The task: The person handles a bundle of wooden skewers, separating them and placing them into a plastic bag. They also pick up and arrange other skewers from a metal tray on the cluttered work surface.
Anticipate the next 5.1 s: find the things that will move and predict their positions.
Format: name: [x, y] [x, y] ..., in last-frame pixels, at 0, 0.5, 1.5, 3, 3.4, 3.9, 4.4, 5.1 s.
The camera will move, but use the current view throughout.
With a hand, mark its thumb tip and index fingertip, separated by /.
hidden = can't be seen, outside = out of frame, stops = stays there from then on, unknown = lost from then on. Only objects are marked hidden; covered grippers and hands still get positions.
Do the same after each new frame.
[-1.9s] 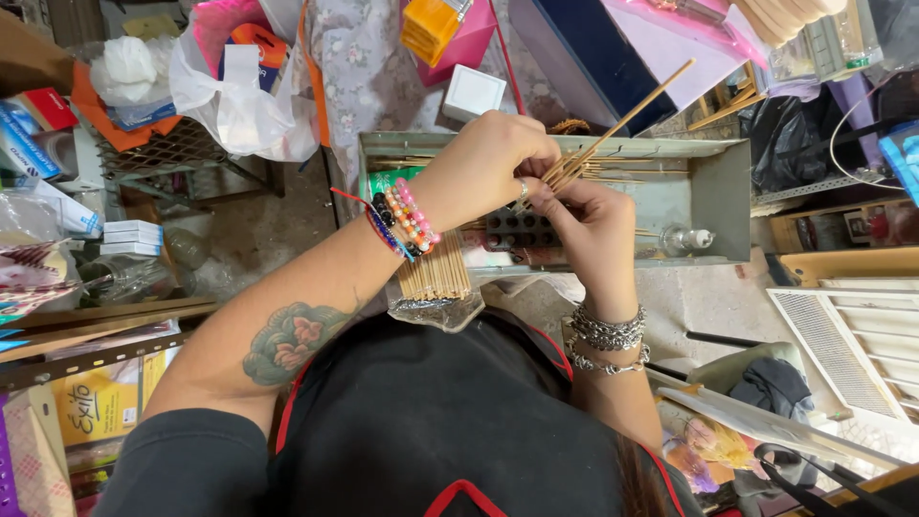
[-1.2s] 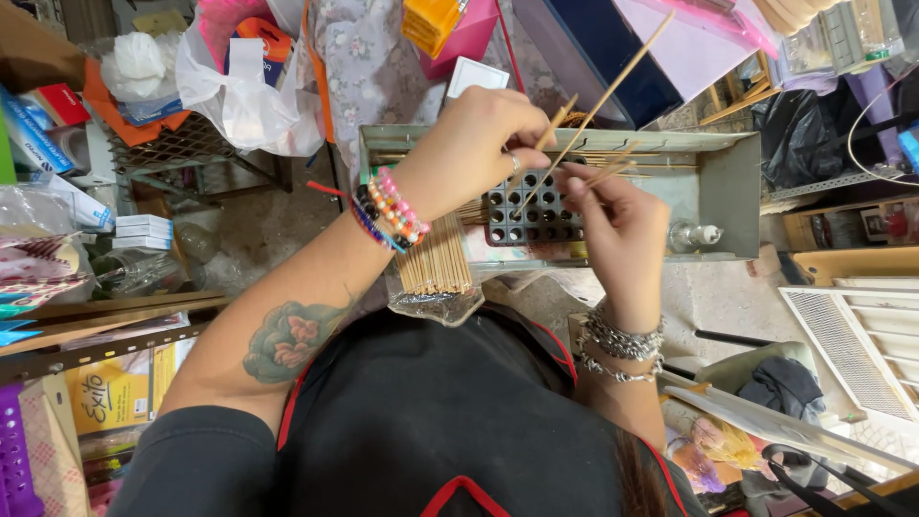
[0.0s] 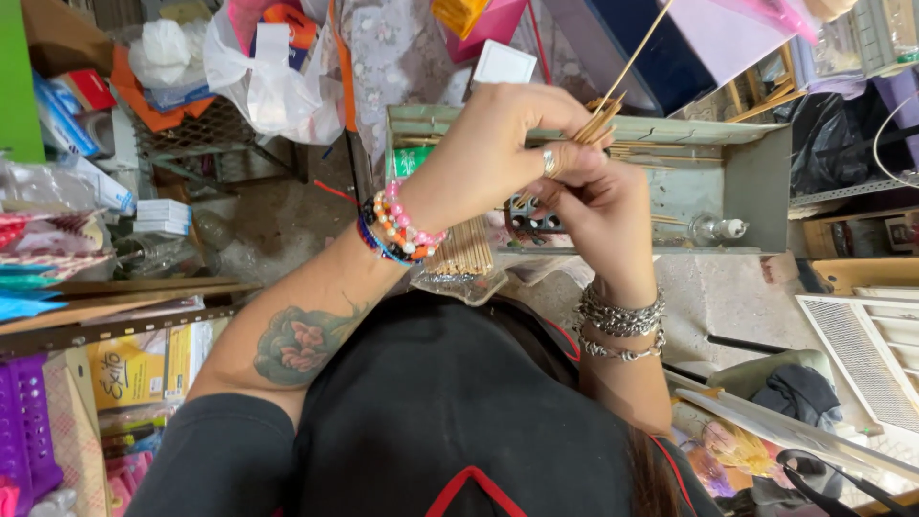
bundle of short wooden skewers: [589, 132] [556, 86] [805, 254] [753, 335] [773, 336] [715, 308] [697, 306] [631, 308]
left hand: [600, 156]/[600, 151] [589, 90]/[597, 70] [684, 367]/[703, 357] [779, 370]/[788, 386] [773, 341]/[782, 361] [714, 317]/[720, 342] [684, 318]/[690, 344] [615, 323]/[598, 357]
right hand: [527, 184]/[530, 184] [553, 188]/[569, 118] [761, 263]/[755, 257] [795, 371]/[798, 328] [805, 353]/[799, 303] [792, 330]/[793, 313] [734, 287]/[726, 289] [777, 264]/[744, 279]

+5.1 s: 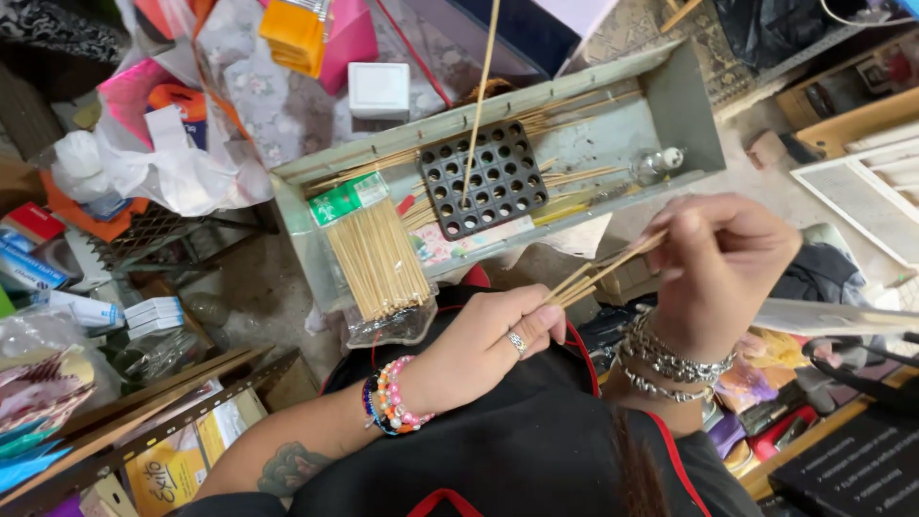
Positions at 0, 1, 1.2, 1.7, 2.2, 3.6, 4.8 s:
bundle of short wooden skewers: [572, 290] [284, 361] [322, 309] [356, 321] [339, 322] [400, 353] [352, 318]
left hand: [557, 312]/[557, 347] [314, 372]/[323, 376] [342, 328]/[339, 322] [360, 323]/[361, 314] [349, 319]/[349, 308] [388, 381]/[429, 377] [364, 322]/[367, 313]
right hand: [689, 206]/[667, 228] [568, 347]/[547, 323] [503, 389]/[496, 364] [490, 395]/[483, 378] [457, 393]/[477, 410] [427, 325]/[429, 322] [415, 365]/[411, 343]

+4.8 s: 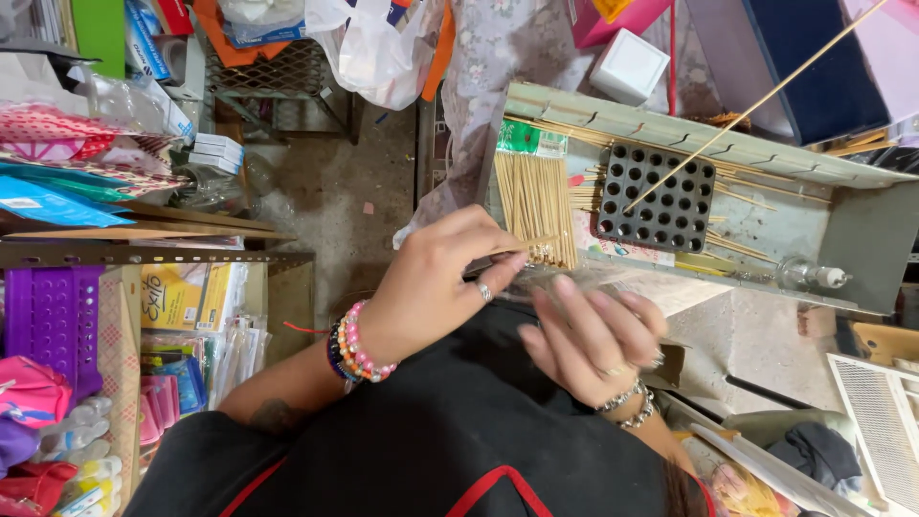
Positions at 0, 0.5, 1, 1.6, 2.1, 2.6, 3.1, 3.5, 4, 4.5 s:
bundle of short wooden skewers: [510, 250] [563, 293] [679, 290] [570, 325] [535, 312] [527, 232] hidden hidden hidden hidden
left hand: [520, 260]/[525, 254] [541, 308]/[503, 321] [449, 224]/[438, 146] [514, 251]/[500, 257] [520, 239]/[515, 246] [470, 238]/[505, 208] [501, 236]/[516, 233] [505, 247]/[527, 242] [508, 257]/[520, 254] [452, 313]/[471, 265]
right hand: [530, 323]/[540, 302] [582, 295]/[586, 282] [734, 309]/[738, 305] [589, 413]/[614, 427] [546, 402]/[536, 392] [536, 284]/[528, 268] [537, 297]/[525, 274] [542, 290]/[534, 275] [536, 289]/[532, 279] [699, 266]/[694, 260]

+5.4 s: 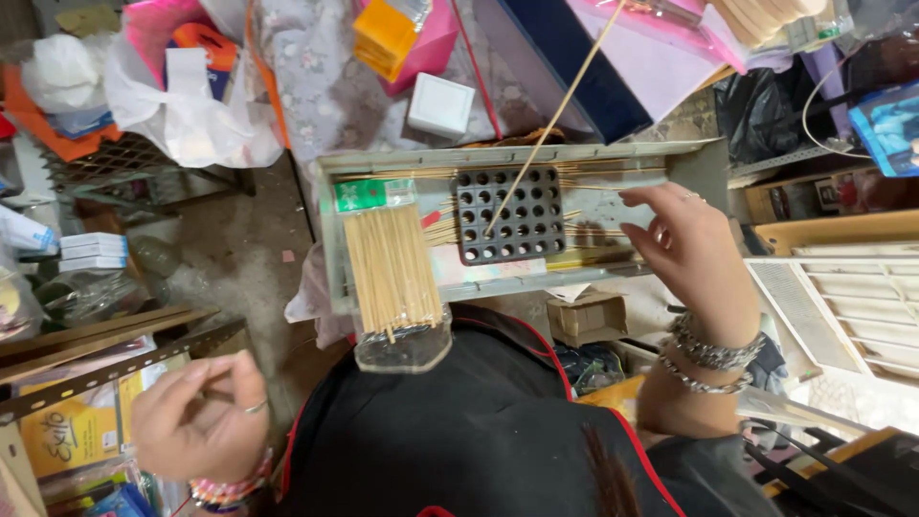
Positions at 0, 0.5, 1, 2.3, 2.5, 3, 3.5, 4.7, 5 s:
bundle of long wooden skewers: [531, 169] [531, 169] [521, 170] [556, 174] [580, 173] [761, 179] [723, 227] [580, 176] [509, 185]
long wooden skewer: [556, 118] [556, 118] [556, 118] [556, 118] [556, 118] [482, 225] [420, 316] [456, 196] hidden
left hand: [243, 352]/[206, 368] [221, 376]/[227, 360] [248, 380]/[252, 367] [239, 365]/[242, 359] [237, 361]/[242, 355] [217, 328]/[235, 323] [374, 376]/[359, 277] [510, 197]/[545, 174] [487, 199]/[502, 167]
right hand: [624, 229]/[621, 207] [586, 212]/[581, 181] [578, 210]/[553, 190] [623, 182]/[610, 177] [650, 172]/[638, 163] [859, 168]/[843, 170] [803, 245]/[804, 258] [613, 230]/[618, 245] [572, 225]/[570, 230]

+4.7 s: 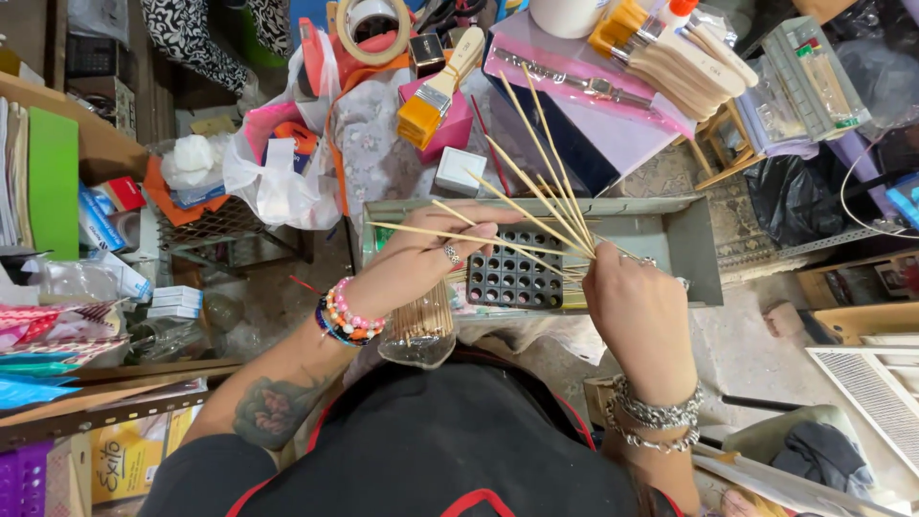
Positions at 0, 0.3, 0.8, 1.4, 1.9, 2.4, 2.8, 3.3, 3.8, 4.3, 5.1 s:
bundle of long wooden skewers: [567, 223] [508, 227] [449, 217] [418, 212] [406, 211] [618, 146] [686, 165] [670, 184] [689, 180] [652, 185] [658, 192]
left hand: [496, 223]/[526, 210] [487, 234]/[501, 213] [455, 191]/[455, 212] [464, 201]/[447, 221] [489, 194]/[476, 218] [635, 215]/[623, 197] [667, 224]/[663, 192] [639, 226]/[636, 205] [634, 222]/[655, 175] [632, 219]/[632, 210] [620, 236]/[609, 221]
right hand: [602, 270]/[607, 283] [567, 266]/[565, 270] [522, 250]/[522, 243] [495, 246]/[497, 236] [505, 240]/[507, 244] [586, 221]/[588, 213] [631, 226]/[626, 223] [624, 222]/[621, 211] [621, 230]/[660, 188] [622, 215]/[612, 204] [605, 248]/[596, 238]

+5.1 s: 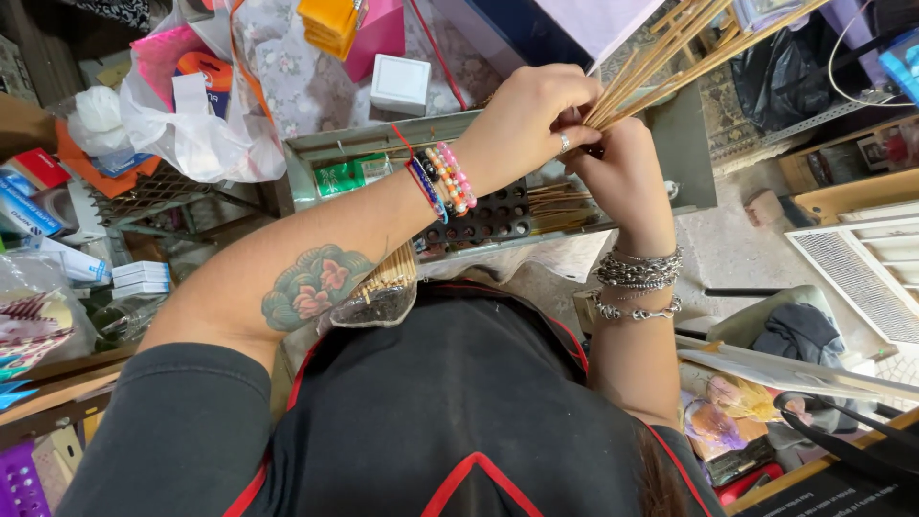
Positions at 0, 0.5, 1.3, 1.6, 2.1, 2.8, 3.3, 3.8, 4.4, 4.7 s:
bundle of long wooden skewers: [639, 79] [647, 90] [692, 79] [650, 45] [538, 19] [578, 10] outside [708, 112] [600, 160] [587, 163]
bundle of short wooden skewers: hidden hidden hidden hidden hidden hidden [485, 116] [482, 77] [490, 102] [503, 135]
left hand: [597, 141]/[582, 124] [588, 130]/[613, 117] [603, 145]/[607, 151] [574, 163]/[559, 187] [524, 148]/[487, 169] [500, 150]/[488, 179] [498, 154]/[486, 180] [463, 103]/[472, 144] [474, 127]/[474, 161] [502, 197]/[455, 187]
right hand: [580, 158]/[569, 147] [582, 141]/[591, 151] [626, 89]/[633, 91] outside/[640, 11] outside outside outside [718, 76]/[728, 116] [618, 131]/[624, 139] [598, 137]/[606, 147]

